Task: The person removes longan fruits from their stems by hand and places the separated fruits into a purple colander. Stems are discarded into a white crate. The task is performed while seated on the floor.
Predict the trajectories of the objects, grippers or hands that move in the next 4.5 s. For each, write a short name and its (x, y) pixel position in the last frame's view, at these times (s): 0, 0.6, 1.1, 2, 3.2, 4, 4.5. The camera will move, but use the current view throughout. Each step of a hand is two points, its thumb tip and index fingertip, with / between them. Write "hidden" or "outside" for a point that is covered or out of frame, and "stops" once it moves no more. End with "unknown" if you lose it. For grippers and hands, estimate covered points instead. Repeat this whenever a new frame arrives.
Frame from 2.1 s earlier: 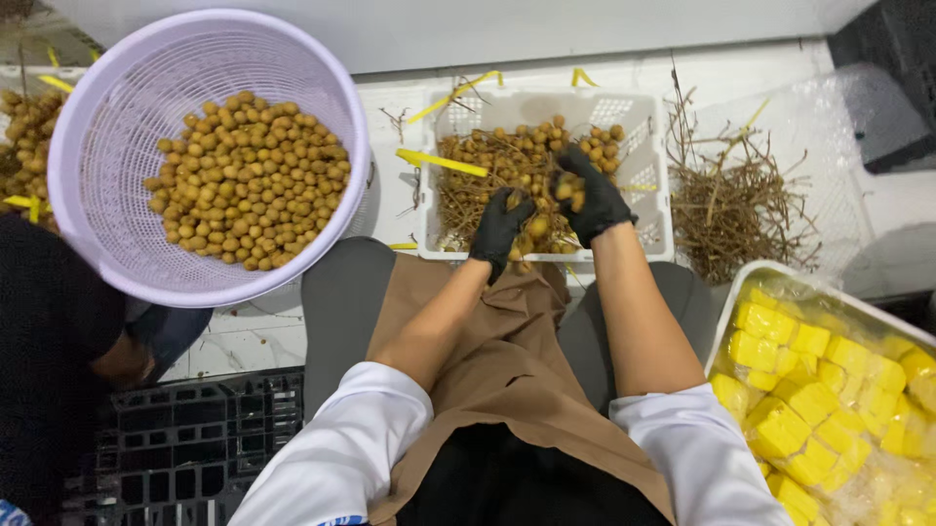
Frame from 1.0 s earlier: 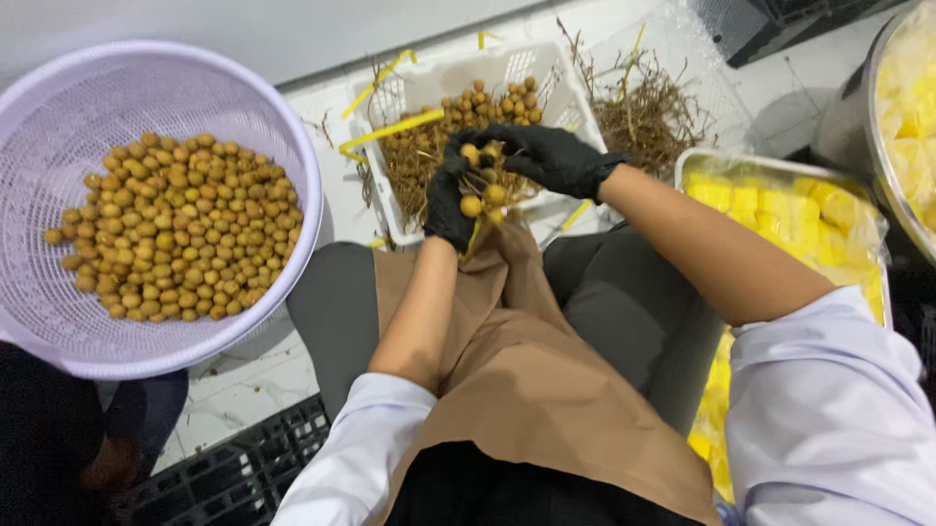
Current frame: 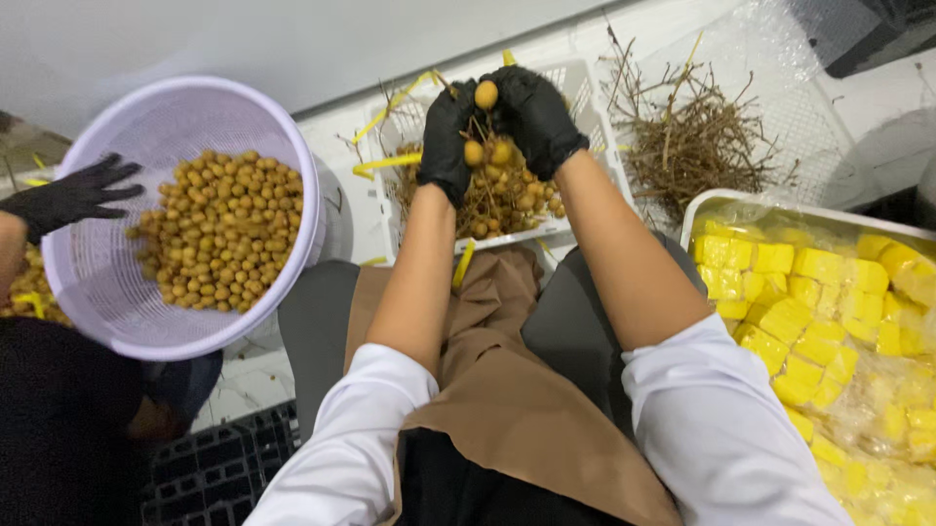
longan sprig with fruit: (484, 129) (464, 121) (460, 107) (452, 145) (419, 147) hidden hidden
handful of longan fruits: hidden hidden hidden hidden (515, 129) (551, 108) (242, 134)
left hand: (468, 91)/(476, 92) (437, 70)/(449, 73) (463, 102)/(459, 92) (413, 106)/(418, 128) (429, 114)/(436, 114) (401, 141)/(413, 139) (389, 168)/(398, 164)
right hand: (498, 85)/(486, 88) (479, 111)/(484, 97) (471, 105)/(476, 103) (478, 105)/(470, 115) (501, 103)/(491, 110) (527, 102)/(528, 117) (383, 109)/(388, 62)

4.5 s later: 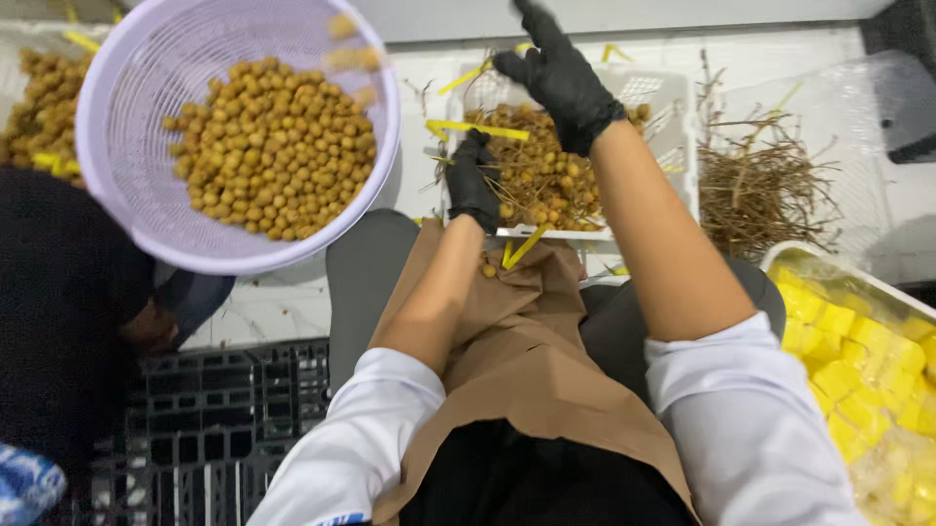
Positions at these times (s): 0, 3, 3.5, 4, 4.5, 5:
small longan sprig: hidden hidden (520, 151) (543, 129) (525, 144) (529, 172)
handful of longan fruits: hidden hidden hidden (571, 127) (560, 158) (564, 191)
left hand: (470, 135)/(481, 133) (510, 274)/(508, 274) (512, 131)/(513, 135) (544, 129)/(543, 129) (514, 125)/(514, 128) (536, 177)/(533, 165)

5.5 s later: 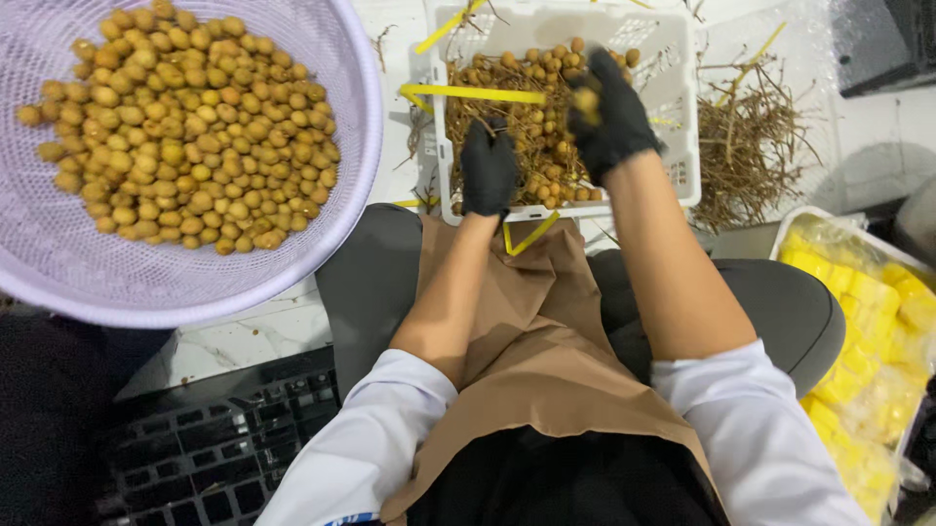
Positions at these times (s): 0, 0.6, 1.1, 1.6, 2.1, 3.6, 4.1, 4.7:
longan sprig with fruit: hidden hidden (590, 106) (565, 126) (588, 133) (577, 125) (571, 121) (574, 133)
left hand: (507, 117)/(509, 120) (521, 151)/(505, 104) (574, 162)/(587, 158) (556, 140)/(562, 122) (546, 147)/(547, 155) (570, 157)/(569, 125) (569, 160)/(574, 116) (566, 165)/(571, 142)
right hand: (596, 43)/(579, 68) (535, 150)/(555, 118) (614, 142)/(611, 134) (605, 115)/(618, 89) (638, 92)/(635, 98) (577, 154)/(592, 125) (565, 148)/(589, 130) (610, 122)/(592, 98)

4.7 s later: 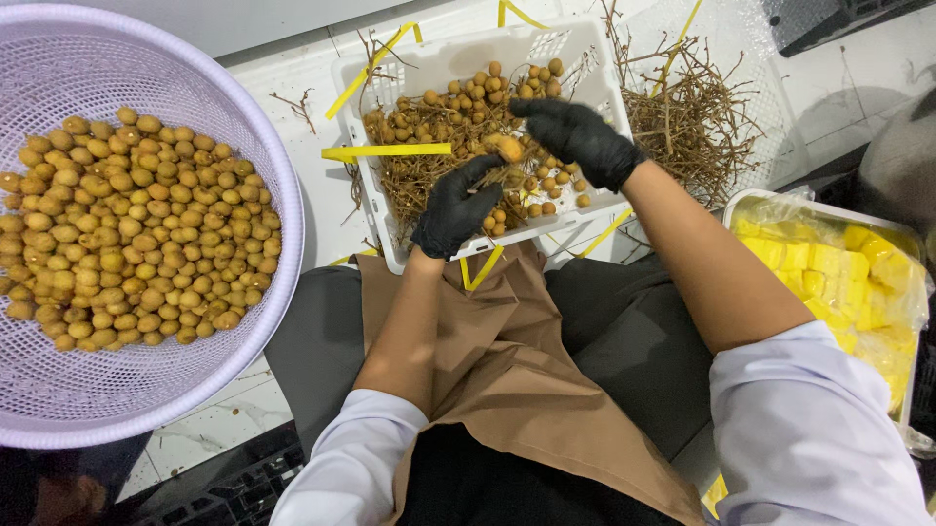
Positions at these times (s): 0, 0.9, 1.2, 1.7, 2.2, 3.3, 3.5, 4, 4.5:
longan sprig with fruit: (500, 155) (486, 175) hidden hidden hidden hidden hidden hidden hidden
left hand: (499, 187)/(501, 163) (482, 161)/(484, 154) (478, 169)/(482, 173) (491, 186)/(487, 167) (489, 176)/(489, 175) (485, 174)/(487, 151) (489, 163)/(495, 158) (494, 169)/(497, 160) (490, 172)/(494, 185)
right hand: (531, 138)/(510, 117) (557, 80)/(545, 59) (521, 123)/(508, 106) (511, 164)/(496, 138) (500, 164)/(494, 151) (505, 161)/(488, 130) (496, 164)/(488, 137) (491, 172)/(493, 144) (512, 134)/(495, 135)

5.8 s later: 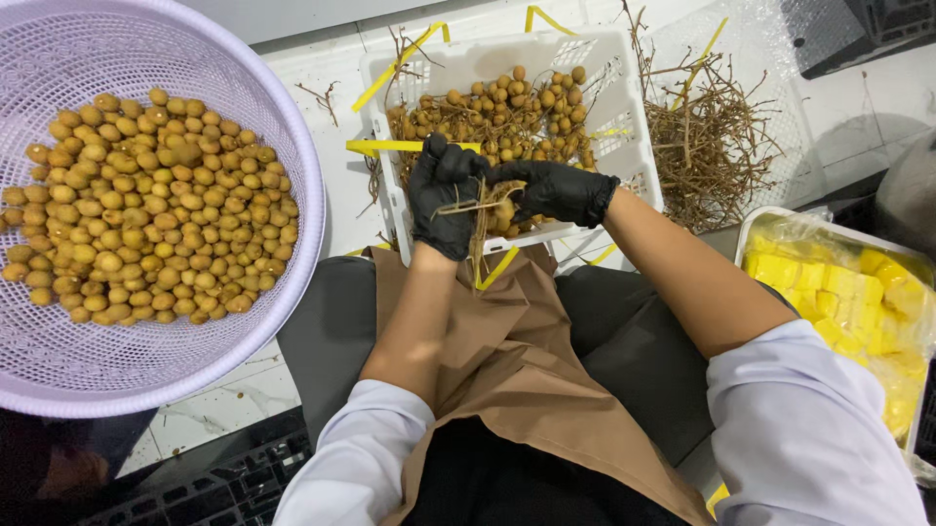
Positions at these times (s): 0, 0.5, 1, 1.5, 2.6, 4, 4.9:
bunch of longan stems: (480, 207) (506, 165) (489, 196) (482, 206) (499, 167) (495, 161) (483, 161)
left hand: (427, 145)/(435, 156) (521, 183)/(517, 155) (474, 149)/(486, 163) (421, 153)/(430, 167) (514, 176)/(512, 151) (511, 170)/(516, 160) (493, 152)/(499, 150)
right hand: (520, 203)/(491, 180) (518, 160)/(514, 128) (547, 132)/(536, 129) (509, 205)/(509, 140) (511, 190)/(515, 166) (523, 153)/(518, 125) (526, 147)/(524, 142)

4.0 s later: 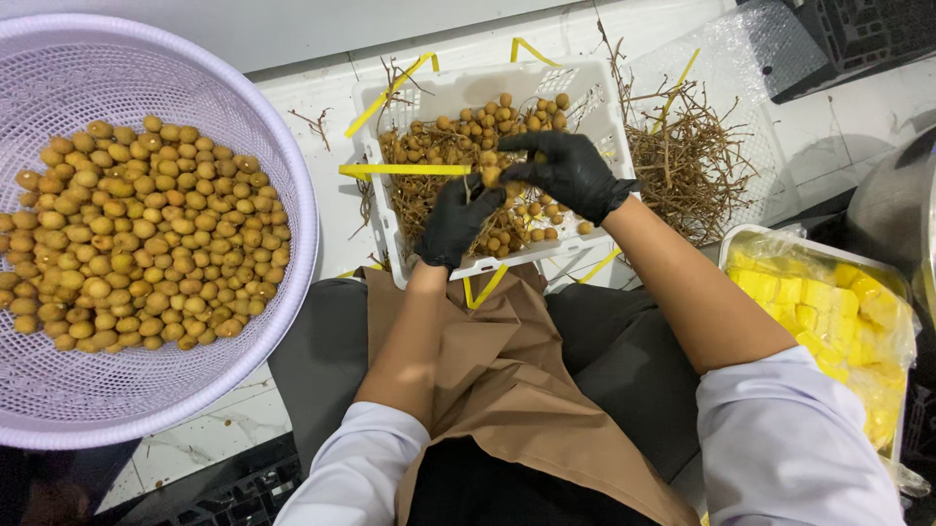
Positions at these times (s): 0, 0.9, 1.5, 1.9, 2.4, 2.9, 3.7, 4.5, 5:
bunch of longan stems: (483, 184) (471, 183) (478, 206) (486, 209) (500, 236) (502, 229) (471, 201) (543, 212) (682, 129)
handful of longan fruits: hidden hidden hidden hidden hidden (517, 188) (508, 94) hidden hidden
left hand: (499, 192)/(503, 182) (481, 175)/(487, 174) (429, 166)/(440, 169) (447, 167)/(465, 167) (490, 194)/(502, 192) (507, 208)/(514, 205) (437, 150)/(446, 158) (553, 189)/(554, 197) (694, 92)/(673, 65)
right hand: (509, 176)/(504, 150) (512, 171)/(510, 165) (522, 188)/(512, 158) (492, 206)/(490, 147) (522, 181)/(502, 173) (510, 213)/(497, 180) (493, 50)/(482, 50) outside (903, 130)/(892, 126)

